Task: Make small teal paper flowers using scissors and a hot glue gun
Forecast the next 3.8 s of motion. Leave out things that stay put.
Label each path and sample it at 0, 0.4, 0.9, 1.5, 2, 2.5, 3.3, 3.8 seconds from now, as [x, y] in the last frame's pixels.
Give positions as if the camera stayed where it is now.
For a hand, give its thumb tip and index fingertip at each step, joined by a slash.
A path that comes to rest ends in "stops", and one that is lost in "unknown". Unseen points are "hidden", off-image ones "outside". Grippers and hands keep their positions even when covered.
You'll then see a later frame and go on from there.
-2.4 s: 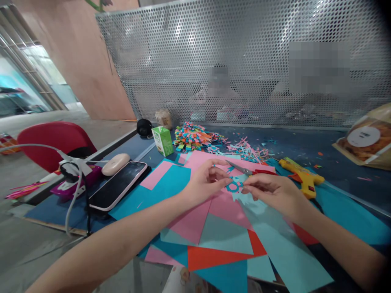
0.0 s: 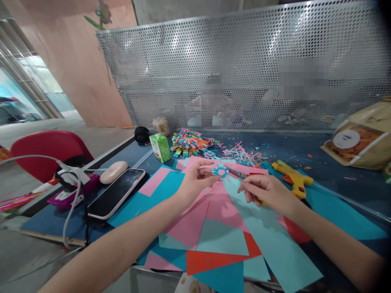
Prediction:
small teal and pink paper flower: [221, 172] [225, 175] [229, 181] [227, 178] [226, 179] [214, 169] [224, 201] [222, 200]
left hand: [223, 178]/[214, 165] [227, 183]/[219, 166] [232, 189]/[225, 170] [229, 186]/[221, 170] [226, 185]/[221, 170] [212, 172]/[209, 162] [221, 198]/[228, 173] [214, 183]/[221, 164]
right hand: [241, 184]/[240, 193] [240, 183]/[236, 186] [238, 188]/[236, 192] [243, 184]/[241, 189] [266, 165]/[279, 179] unknown

